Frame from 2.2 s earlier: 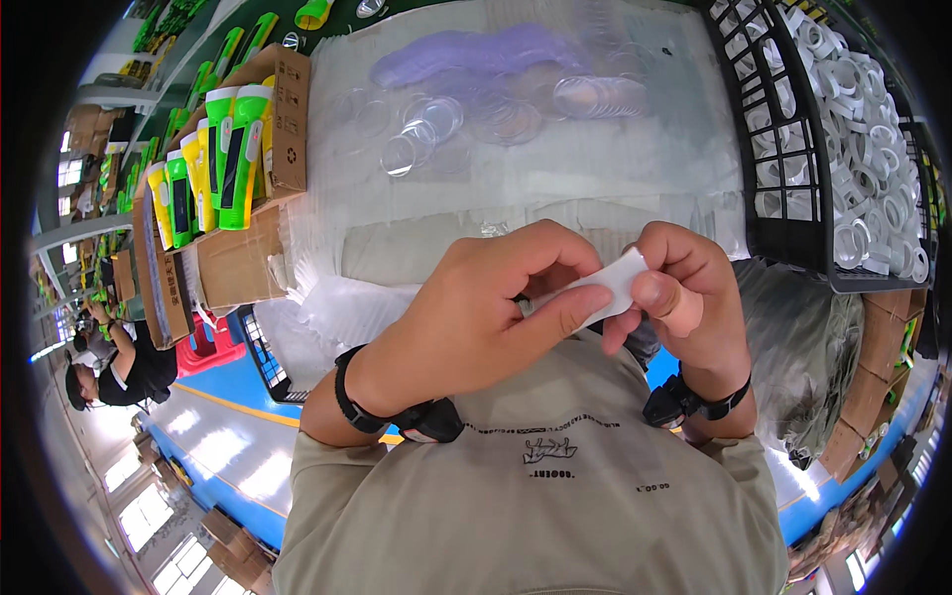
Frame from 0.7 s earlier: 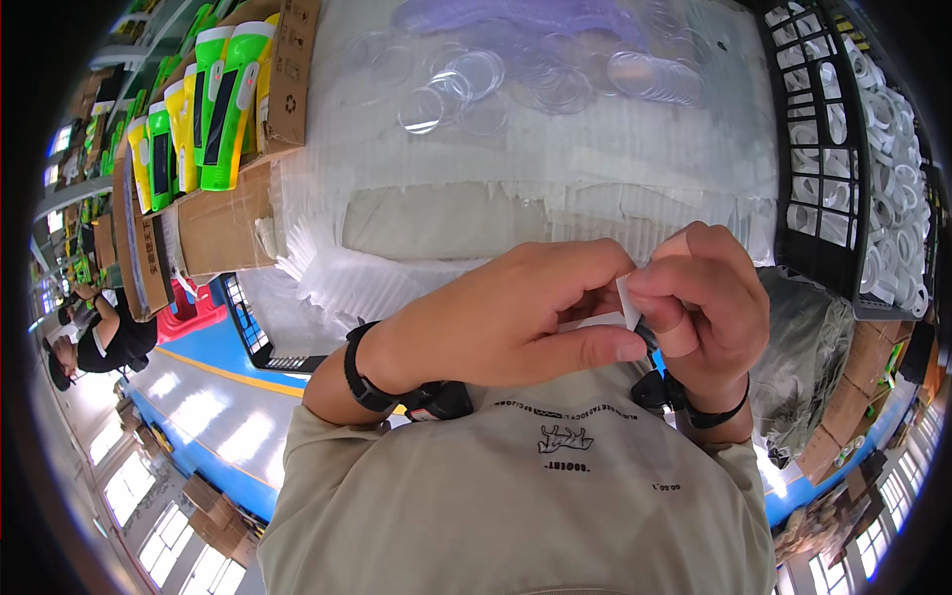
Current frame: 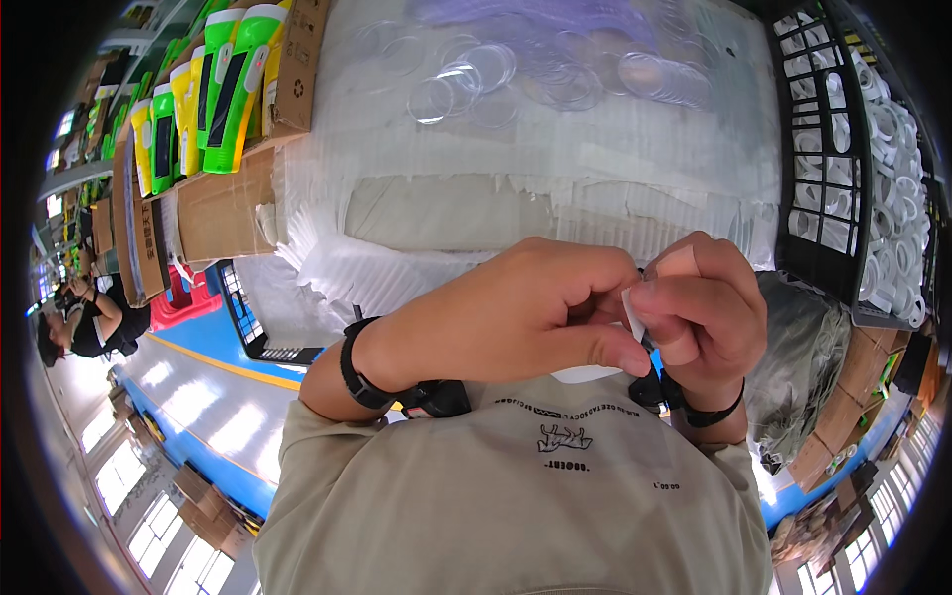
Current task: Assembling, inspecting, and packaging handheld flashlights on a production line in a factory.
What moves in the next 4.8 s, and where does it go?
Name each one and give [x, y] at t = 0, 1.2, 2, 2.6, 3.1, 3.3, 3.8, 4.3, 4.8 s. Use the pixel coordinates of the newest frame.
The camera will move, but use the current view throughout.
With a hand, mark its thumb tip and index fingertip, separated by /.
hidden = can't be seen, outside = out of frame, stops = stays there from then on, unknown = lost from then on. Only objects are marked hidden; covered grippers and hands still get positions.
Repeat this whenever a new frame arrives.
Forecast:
white tape strip: [632, 314] [640, 331] [668, 263] [650, 270] [667, 299] [665, 316] [689, 328] [684, 336] [689, 340]
left hand: [626, 368]/[625, 324] [648, 371]/[628, 332] [672, 315]/[698, 241] [682, 303]/[680, 245] [659, 309]/[629, 307] [660, 325]/[626, 325] [693, 356]/[643, 342] [688, 355]/[644, 344] [683, 362]/[640, 346]
right hand: [624, 301]/[629, 283] [637, 315]/[635, 295] [690, 278]/[676, 274] [687, 284]/[671, 286] [680, 319]/[666, 307] [659, 338]/[664, 319] [680, 367]/[678, 337] [690, 363]/[675, 337] [694, 362]/[674, 344]

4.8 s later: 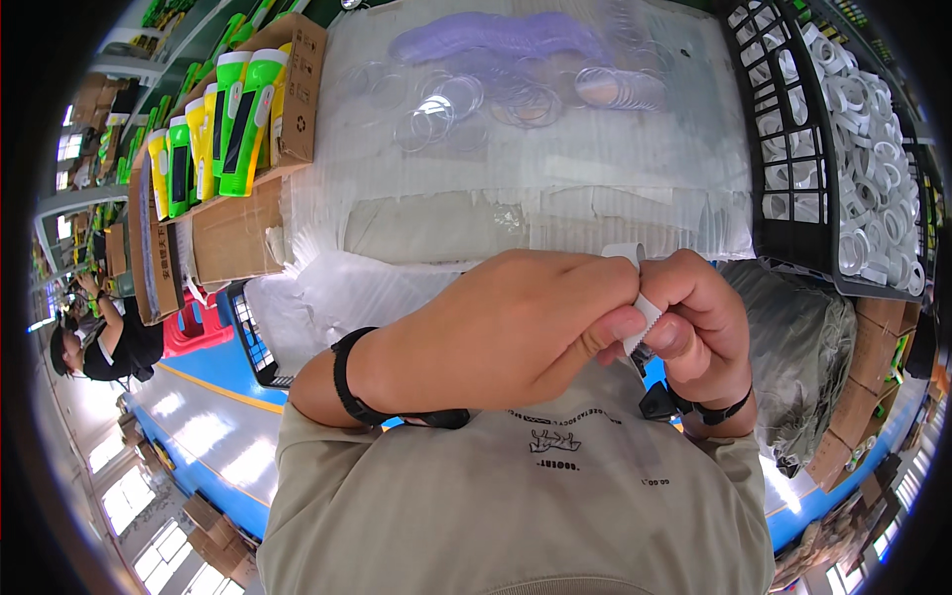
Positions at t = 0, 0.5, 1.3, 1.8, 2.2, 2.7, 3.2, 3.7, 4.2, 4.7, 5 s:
white tape strip: [641, 309] [642, 307] [630, 279] [609, 319] [614, 343] [626, 343] [604, 274] [604, 273] [603, 276] stops
left hand: [635, 328]/[596, 320] [633, 325]/[599, 318] [596, 351]/[593, 340] [577, 340]/[572, 331] [595, 380]/[581, 344] [597, 373]/[580, 335] [593, 357]/[580, 324] [595, 359]/[584, 328] [596, 374]/[586, 335] [604, 379]/[589, 336] [601, 403]/[591, 346]
right hand: [647, 328]/[630, 317] [650, 328]/[632, 315] [618, 338]/[634, 332] [603, 354]/[622, 332] [604, 374]/[619, 350] [618, 347]/[625, 343] [622, 336]/[625, 334] [624, 332]/[626, 335] [621, 334]/[630, 335] stops

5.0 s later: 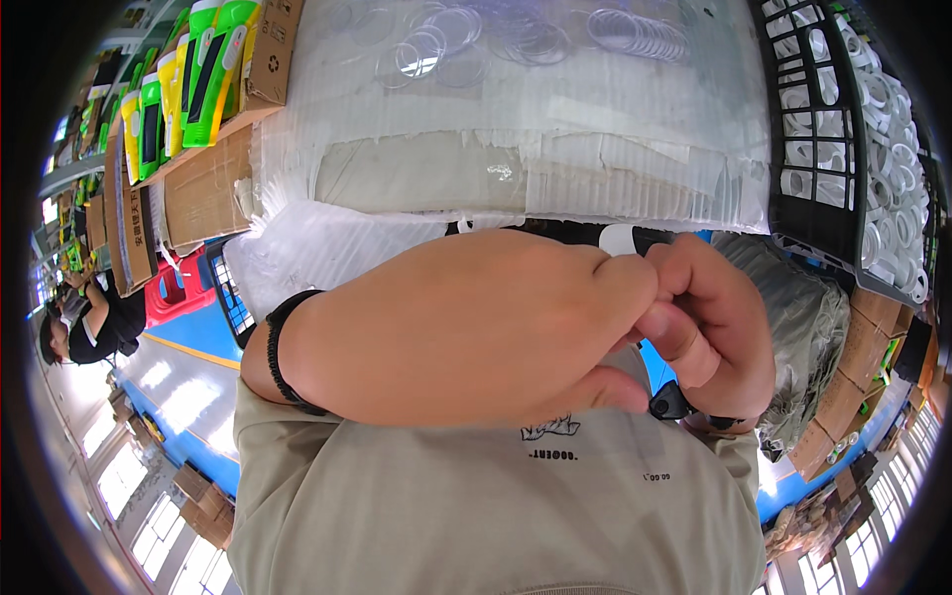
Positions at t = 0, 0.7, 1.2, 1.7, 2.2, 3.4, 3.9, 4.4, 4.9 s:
white tape strip: [617, 241] [586, 245] [595, 243] [626, 257] [629, 262] [612, 238] [598, 231] [585, 270] [455, 267]
left hand: [608, 385]/[601, 317] [581, 347]/[580, 341] [602, 338]/[587, 339] [595, 340]/[601, 342] [609, 375]/[597, 350] [582, 323]/[578, 311] [561, 308]/[550, 304] [575, 312]/[534, 317] [435, 284]/[428, 304]
right hand: [634, 314]/[645, 309] [624, 344]/[641, 336] [629, 357]/[648, 335] [637, 365]/[647, 330] [630, 382]/[644, 349] [602, 337]/[619, 316] [600, 317]/[609, 302] [609, 319]/[607, 306] outside

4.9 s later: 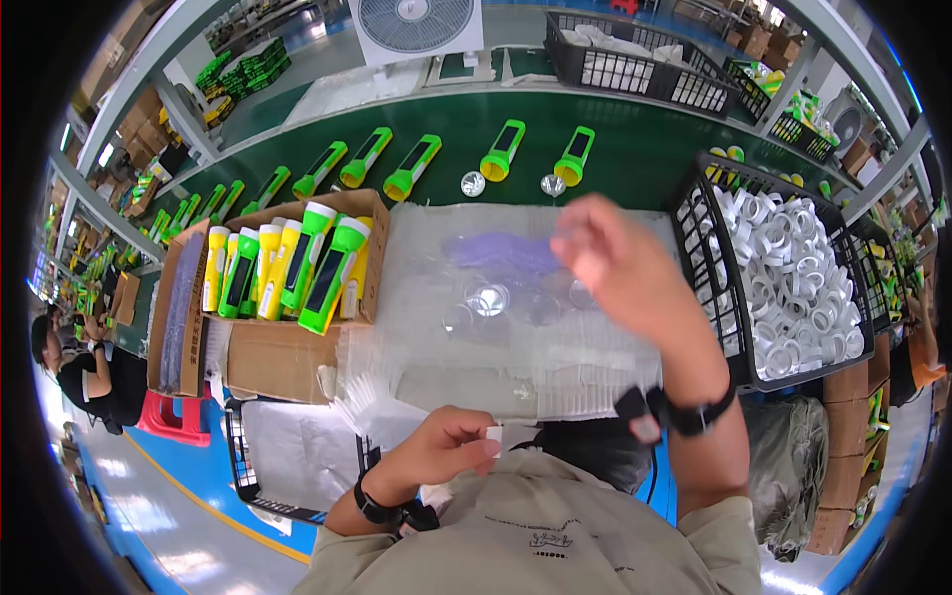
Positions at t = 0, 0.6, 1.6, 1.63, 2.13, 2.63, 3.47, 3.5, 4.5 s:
white tape strip: [506, 437] [385, 433] [380, 434] [377, 434] [378, 429] [373, 438] [362, 419] [362, 420] [359, 435]
green and yellow flashlight with loose reflector: [574, 155] [573, 146] [314, 263] stops
green and yellow flashlight with loose reflector: [503, 150] [503, 150] [503, 150] [503, 150] [382, 152] [301, 241] stops
green and yellow flashlight with loose reflector: [412, 167] [412, 167] [412, 167] [412, 167] [412, 167] [412, 167] [411, 175] [412, 174] [241, 268]
green and yellow flashlight with loose reflector: [366, 156] [366, 156] [366, 156] [366, 156] [366, 156] [366, 156] [408, 162] [407, 160] [257, 256]
left hand: [495, 446]/[488, 459] [385, 445]/[391, 456] [372, 444]/[383, 441] [368, 444]/[379, 441] [376, 437]/[382, 439] [364, 446]/[376, 444] [366, 421]/[374, 434] [366, 421]/[373, 434] [353, 442]/[361, 454]
right hand: [560, 252]/[568, 225] [576, 135]/[575, 117] [327, 231]/[296, 229] [367, 192]/[331, 191] [411, 168]/[375, 145] [362, 167]/[330, 162] [438, 180]/[407, 170] [440, 181]/[407, 170] [279, 257]/[231, 275]

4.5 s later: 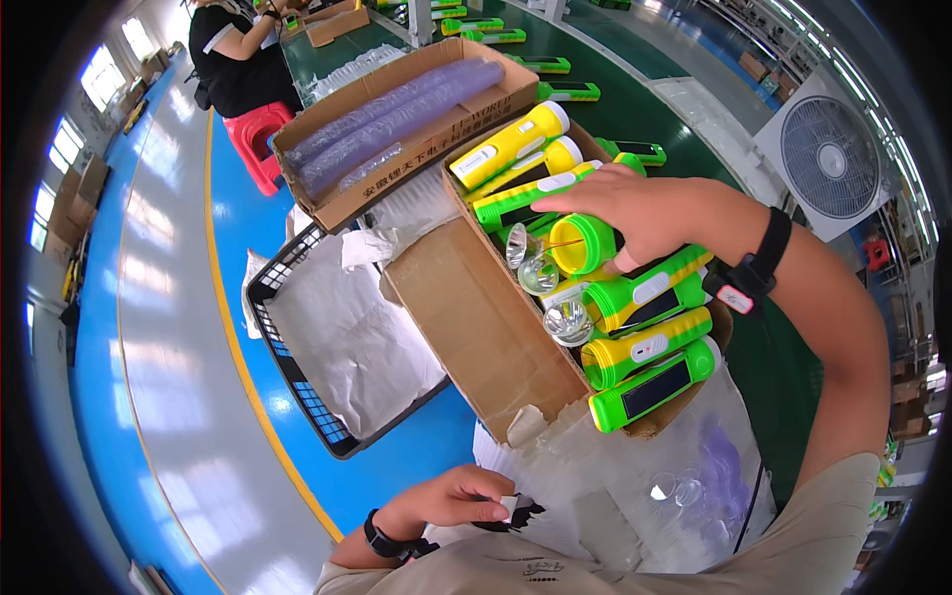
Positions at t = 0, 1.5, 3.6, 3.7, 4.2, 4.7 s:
white tape strip: [509, 506] [509, 492] outside outside outside outside
green and yellow flashlight with loose reflector: [592, 242] [654, 219] stops
green and yellow flashlight with loose reflector: [632, 152] [654, 175] hidden hidden hidden hidden
left hand: [504, 516]/[487, 514] [504, 501]/[482, 504] outside outside outside outside
right hand: [613, 263]/[541, 199] [670, 217]/[666, 162] outside outside outside outside

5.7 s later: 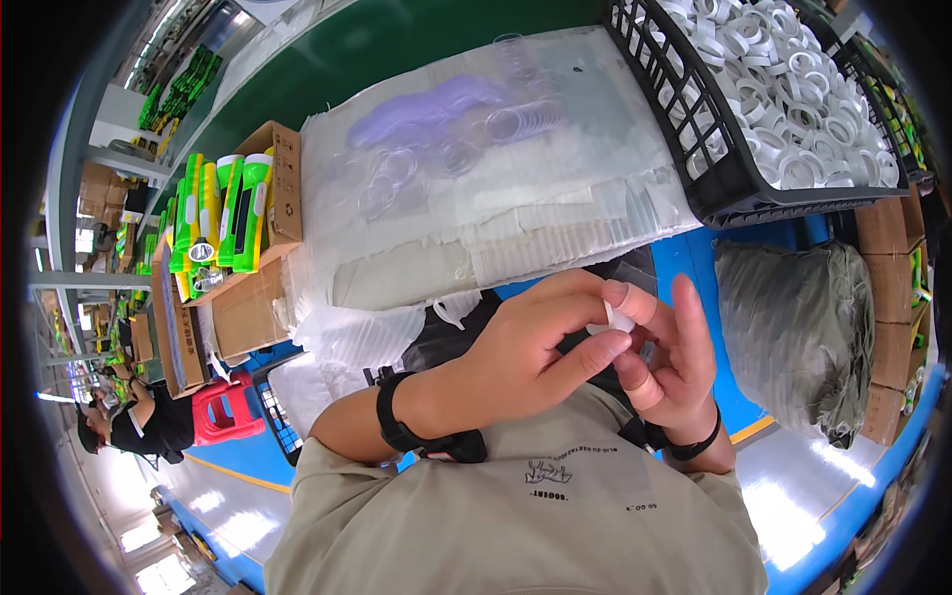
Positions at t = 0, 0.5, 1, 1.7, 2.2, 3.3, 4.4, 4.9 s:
white tape strip: [616, 318] [640, 324] [617, 348] [623, 355] [619, 361] [604, 364] [679, 414] [682, 360]
left hand: [615, 338]/[617, 324] [586, 342]/[609, 305] [582, 342]/[590, 339] [587, 366]/[600, 347] [579, 350]/[585, 355] [581, 375]/[576, 357] [652, 395]/[688, 296] [640, 396]/[690, 328]
right hand: [613, 355]/[677, 266] [656, 330]/[701, 232] [633, 352]/[687, 243] [648, 365]/[745, 267] [641, 371]/[725, 266] [602, 382]/[680, 268] [709, 453]/[784, 299] [728, 412]/[741, 274]

